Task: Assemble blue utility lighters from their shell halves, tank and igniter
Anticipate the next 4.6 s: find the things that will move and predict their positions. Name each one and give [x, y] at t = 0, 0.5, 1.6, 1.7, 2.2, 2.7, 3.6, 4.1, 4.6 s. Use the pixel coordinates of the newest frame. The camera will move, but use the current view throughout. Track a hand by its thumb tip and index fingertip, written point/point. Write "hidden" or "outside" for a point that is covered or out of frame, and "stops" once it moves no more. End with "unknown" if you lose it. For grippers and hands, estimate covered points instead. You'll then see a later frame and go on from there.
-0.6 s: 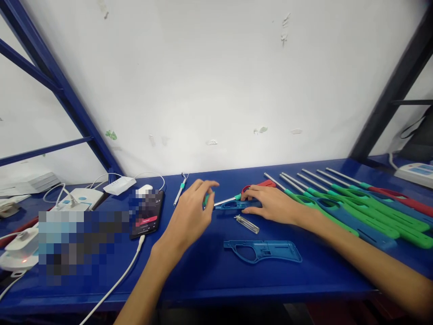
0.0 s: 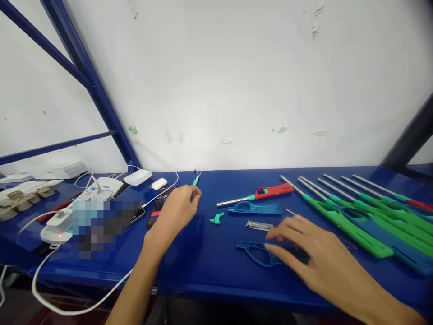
metal nozzle tube with green collar and wired igniter: [196, 182] [197, 178] [238, 225] [239, 225] [242, 230] [244, 232] [242, 225] [245, 222] [249, 224]
left hand: [201, 195]/[201, 195] [200, 183]/[196, 179] [228, 226]/[238, 218] [229, 227]/[240, 219] [241, 233]/[248, 235] [239, 232]/[249, 230] [239, 232]/[244, 224] [238, 224]/[250, 220] [235, 226]/[252, 224]
right hand: [270, 243]/[268, 242] [291, 254]/[285, 255] [262, 218]/[265, 239] [262, 217]/[265, 238] [267, 223]/[279, 249] [269, 225]/[282, 253] [272, 231]/[272, 239] [279, 233]/[276, 237] [281, 228]/[280, 241]

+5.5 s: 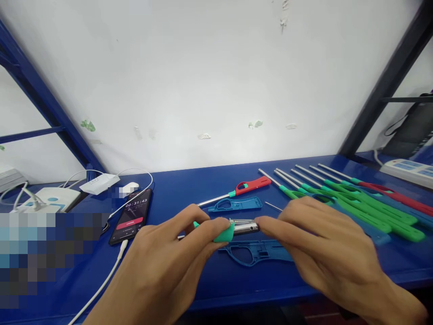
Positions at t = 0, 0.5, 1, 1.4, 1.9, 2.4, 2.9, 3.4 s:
metal nozzle tube with green collar and wired igniter: [225, 232] [226, 232] [222, 230] [230, 231] [212, 238] [208, 239] [210, 241] [214, 237]
left hand: [207, 233]/[228, 230] [209, 235]/[229, 229] [227, 234]/[240, 216] [222, 234]/[234, 241] [225, 244]/[228, 239] [220, 242]/[226, 244] [214, 241]/[221, 249] [215, 233]/[223, 246]
right hand: [282, 225]/[257, 229] [281, 224]/[255, 226] [253, 227]/[246, 229] [243, 243]/[240, 243] [236, 234]/[236, 241] [231, 238]/[230, 244] [231, 243]/[227, 249] [237, 239]/[230, 245]

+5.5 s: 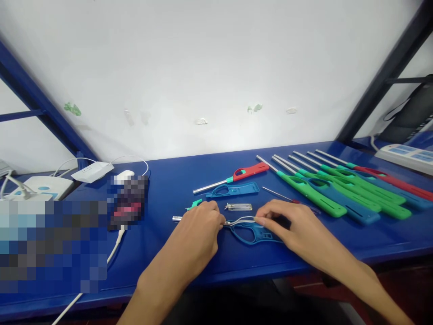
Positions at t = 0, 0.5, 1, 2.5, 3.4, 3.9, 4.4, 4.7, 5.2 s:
right hand: [257, 216]/[257, 224] [256, 213]/[255, 220] [257, 218]/[258, 225] [266, 232]/[259, 235] [264, 232]/[263, 229] [263, 231]/[260, 234] [264, 232]/[265, 229] [262, 233]/[265, 234] [262, 231]/[259, 221]

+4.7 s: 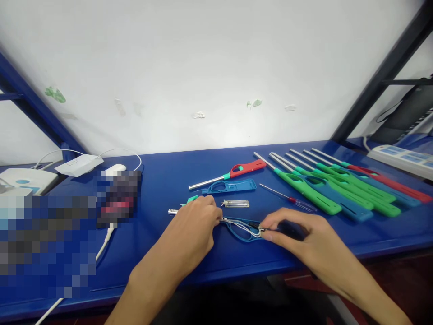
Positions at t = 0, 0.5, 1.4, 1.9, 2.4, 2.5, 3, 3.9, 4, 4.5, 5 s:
metal nozzle tube with green collar and wired igniter: [225, 219] [225, 220] [224, 220] [224, 219] [224, 219] [224, 219] [224, 220] [196, 215] [197, 215] [203, 216] [204, 217]
blue lighter shell half: [256, 231] [256, 231] [256, 231] [256, 231] [256, 231] [256, 231] [256, 231] [269, 226] [270, 227] [272, 230] [273, 229]
left hand: [210, 217]/[221, 229] [212, 216]/[220, 229] [211, 218]/[221, 228] [215, 215]/[220, 229] [215, 218]/[221, 227] [215, 217]/[221, 227] [214, 217]/[221, 227] [235, 226]/[243, 234] [233, 226]/[242, 234] [228, 226]/[242, 237] [234, 228]/[245, 239]
right hand: [259, 230]/[261, 230] [259, 227]/[256, 217] [266, 230]/[258, 231] [265, 226]/[263, 230] [263, 226]/[264, 231] [262, 226]/[264, 231] [258, 224]/[260, 230] [265, 232]/[260, 221] stops

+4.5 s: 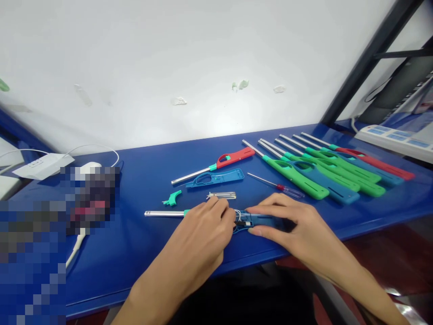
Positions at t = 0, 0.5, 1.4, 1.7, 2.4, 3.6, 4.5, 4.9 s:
green plastic trigger: [173, 199] [173, 199] [174, 198] [174, 196] [211, 203] [238, 214] [234, 208] [238, 215]
blue lighter shell half: [258, 221] [259, 221] [247, 223] [247, 223] [250, 223] [239, 228] stops
left hand: [212, 222]/[228, 232] [219, 223]/[230, 233] [170, 195]/[170, 193] [173, 199]/[175, 199] [213, 206]/[214, 204] [239, 220]/[245, 200] [226, 205]/[237, 199] [228, 207]/[239, 213]
right hand: [250, 226]/[244, 214] [250, 226]/[243, 214] [250, 230]/[249, 218] [250, 230]/[249, 222] [252, 226]/[248, 214] [245, 203]/[246, 207] [244, 216]/[246, 210] [239, 215]/[240, 212]

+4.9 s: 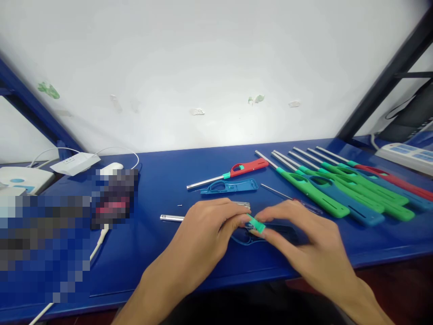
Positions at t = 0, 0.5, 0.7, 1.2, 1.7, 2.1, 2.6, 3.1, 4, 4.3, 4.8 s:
metal nozzle tube with green collar and wired igniter: [177, 218] [177, 218] [177, 218] [177, 218] [173, 217] [181, 217] [181, 224] [182, 227] [186, 220] stops
green plastic trigger: [256, 225] [258, 222] [257, 223] [239, 225] [243, 227] [248, 229] [251, 232] [253, 234] [252, 230] [254, 230] [257, 228]
blue lighter shell half: [257, 238] [257, 238] [257, 238] [256, 234] [256, 237] [258, 238] [261, 236] [261, 239] [259, 238] [261, 239] [273, 238]
left hand: [246, 215]/[257, 223] [259, 228]/[257, 229] [248, 221]/[255, 212] [225, 214]/[232, 224] [231, 216]/[234, 227] [226, 221]/[236, 230] [222, 223]/[239, 230] [225, 224]/[249, 230] [225, 223]/[248, 228] [231, 220]/[248, 227] [243, 221]/[252, 224]
right hand: [257, 225]/[259, 221] [264, 219]/[254, 218] [263, 217]/[254, 218] [262, 229]/[260, 232] [261, 236]/[259, 236] [261, 237]/[261, 237] [262, 235]/[277, 242] [266, 232]/[280, 247] [273, 233]/[280, 251] [272, 234]/[280, 249] [272, 228]/[292, 236]

